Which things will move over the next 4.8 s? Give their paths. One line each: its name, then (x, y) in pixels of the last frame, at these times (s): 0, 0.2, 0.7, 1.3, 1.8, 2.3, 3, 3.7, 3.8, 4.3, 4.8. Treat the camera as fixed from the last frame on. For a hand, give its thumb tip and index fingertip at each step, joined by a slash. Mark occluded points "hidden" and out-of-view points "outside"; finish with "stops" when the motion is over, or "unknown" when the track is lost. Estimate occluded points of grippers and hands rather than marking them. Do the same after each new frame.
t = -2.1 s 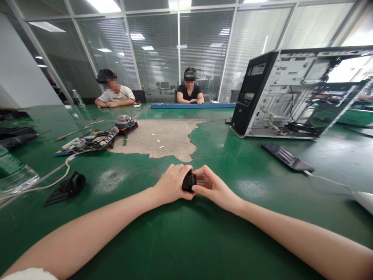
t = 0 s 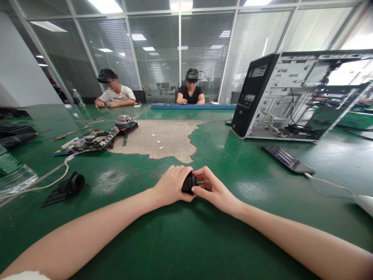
right hand: (193, 188)/(194, 179) (195, 184)/(195, 179) (194, 183)/(195, 179) (193, 183)/(194, 177) (194, 184)/(194, 178) (195, 184)/(195, 177) (193, 185)/(194, 178) (193, 189)/(196, 179) (193, 188)/(196, 179) (192, 186)/(194, 175) (193, 180)/(194, 174)

